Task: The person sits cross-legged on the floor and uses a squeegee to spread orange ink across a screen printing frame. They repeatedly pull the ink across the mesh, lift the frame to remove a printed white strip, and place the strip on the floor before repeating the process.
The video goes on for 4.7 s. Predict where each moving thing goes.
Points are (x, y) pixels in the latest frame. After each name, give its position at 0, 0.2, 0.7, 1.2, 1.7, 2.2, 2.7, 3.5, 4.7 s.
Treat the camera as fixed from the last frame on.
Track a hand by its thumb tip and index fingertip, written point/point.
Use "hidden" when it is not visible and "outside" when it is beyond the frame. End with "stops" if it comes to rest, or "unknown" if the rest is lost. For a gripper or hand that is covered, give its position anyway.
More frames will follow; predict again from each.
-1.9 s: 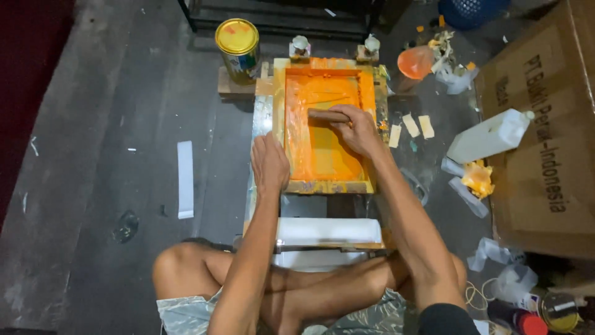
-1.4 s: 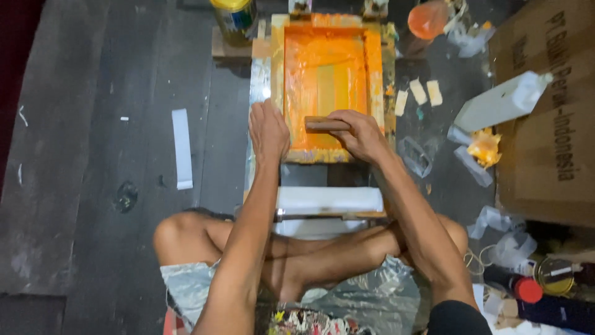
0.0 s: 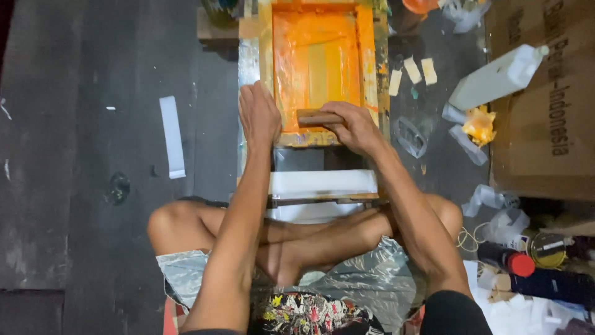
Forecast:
wooden squeegee: (322, 117) (324, 133) (321, 74) (319, 97) (322, 134) (317, 56) (321, 124) (316, 60) (319, 67)
right hand: (329, 120)/(320, 112) (332, 133)/(322, 126) (335, 84)/(321, 72) (328, 102)/(315, 93) (337, 137)/(321, 123) (326, 64)/(315, 57) (330, 122)/(319, 117) (325, 70)/(311, 58) (335, 75)/(316, 66)

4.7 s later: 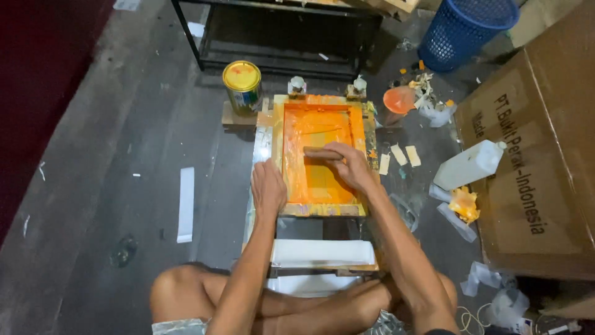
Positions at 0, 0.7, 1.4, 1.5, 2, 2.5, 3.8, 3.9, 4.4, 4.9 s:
wooden squeegee: (324, 154) (324, 198) (363, 177) stops
wooden screen printing frame with orange ink: (320, 154) (320, 154) (320, 154) (320, 154) (320, 153) (324, 138) (330, 112) (330, 115) (324, 150) (320, 158)
white fabric strip: hidden hidden hidden hidden hidden (319, 191) (319, 170) (320, 174) (343, 229) (360, 216)
left hand: (276, 169)/(272, 163) (274, 166)/(271, 157) (272, 163)/(270, 156) (274, 165)/(271, 156) (286, 212)/(269, 186) (284, 180)/(267, 159) (282, 136)/(267, 121) (282, 139)/(268, 122) (287, 194)/(271, 169) (288, 211)/(271, 191)
right hand: (335, 157)/(320, 150) (334, 203)/(323, 192) (359, 183)/(373, 182) (358, 186)/(377, 183) (371, 204)/(378, 198) (330, 221)/(330, 218) (323, 206)/(320, 201) (326, 210)/(322, 207) (391, 237)/(379, 235) (388, 221)/(379, 220)

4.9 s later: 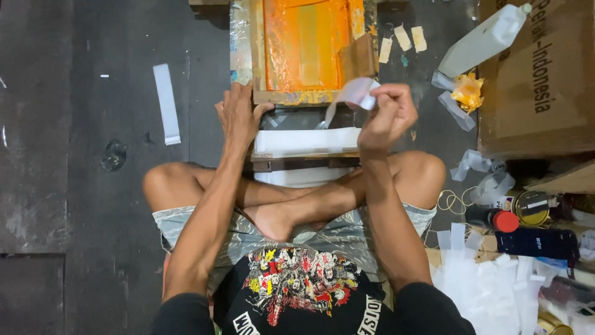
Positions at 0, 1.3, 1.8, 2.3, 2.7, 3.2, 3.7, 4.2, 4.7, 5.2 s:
wooden screen printing frame with orange ink: (308, 39) (304, 38) (304, 38) (304, 38) (304, 38) (304, 38) (304, 38) (304, 38) (306, 41) (314, 9)
white fabric strip: (351, 92) (175, 95) (171, 96) (171, 96) (165, 98) stops
white fabric strip: hidden hidden hidden hidden hidden (295, 133) (298, 132) (351, 71) (334, 100) (324, 108)
left hand: (274, 105)/(253, 83) (161, 116)/(163, 110) (168, 111)/(165, 104) (169, 111)/(169, 106) (159, 91)/(155, 79) (281, 141)/(278, 127) (280, 125)/(277, 126) (302, 108)/(300, 106) (259, 105)/(247, 88) (243, 37)/(237, 21)
right hand: (382, 96)/(372, 97) (178, 99)/(178, 102) (175, 103)/(176, 100) (173, 103)/(172, 101) (172, 77)/(178, 73) (308, 133)/(311, 121) (304, 132)/(311, 121) (332, 105)/(337, 95) (349, 109)/(343, 104) (336, 102)/(329, 104)

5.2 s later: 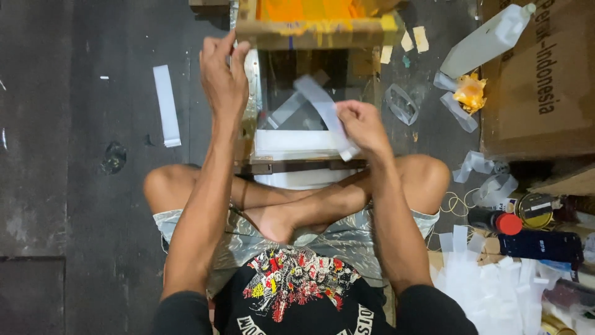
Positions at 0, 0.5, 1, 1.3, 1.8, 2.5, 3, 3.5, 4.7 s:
wooden squeegee: (379, 6) (379, 6) (379, 6) (379, 6) (379, 6) (379, 6) (379, 6) (379, 6) outside
wooden screen printing frame with orange ink: (316, 13) outside outside outside outside outside outside (311, 29) (310, 30)
white fabric strip: (326, 114) (309, 68) (309, 55) (309, 54) (309, 53) (308, 52) (309, 56) hidden hidden
left hand: (244, 43)/(239, 27) (240, 13)/(233, 1) outside outside outside outside (239, 6)/outside (256, 87)/(252, 85) (262, 47)/(256, 44)
right hand: (338, 107)/(331, 109) (320, 113)/(315, 102) (314, 105)/(311, 94) (313, 104)/(309, 92) (310, 103)/(308, 91) (313, 104)/(308, 92) (315, 113)/(314, 113) (320, 124)/(316, 121) (318, 15)/(318, 12)

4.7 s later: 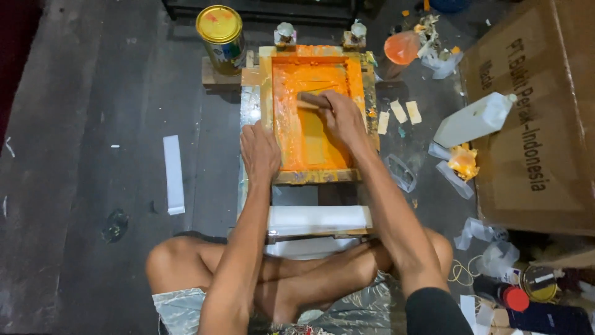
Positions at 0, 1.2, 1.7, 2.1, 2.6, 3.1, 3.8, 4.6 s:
wooden squeegee: (317, 100) (315, 122) (312, 133) (318, 172) (312, 100) (314, 162) (311, 106) (317, 170)
right hand: (320, 106)/(320, 105) (328, 121)/(318, 121) (324, 131)/(317, 136) (335, 176)/(319, 169) (319, 102)/(309, 95) (322, 157)/(314, 158) (319, 111)/(307, 102) (330, 174)/(315, 162)

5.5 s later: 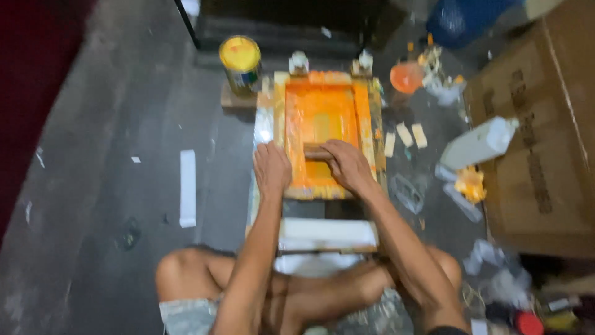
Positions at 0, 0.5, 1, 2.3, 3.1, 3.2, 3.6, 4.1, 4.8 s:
wooden squeegee: (321, 152) (326, 183) (322, 130) (319, 126) (325, 184) (326, 184) (321, 131) (323, 166) (322, 137)
right hand: (326, 152)/(321, 153) (328, 182)/(322, 183) (326, 135)/(320, 127) (323, 130)/(317, 126) (338, 192)/(324, 181) (333, 190)/(324, 180) (327, 135)/(318, 130) (324, 165)/(320, 168) (328, 139)/(320, 141)

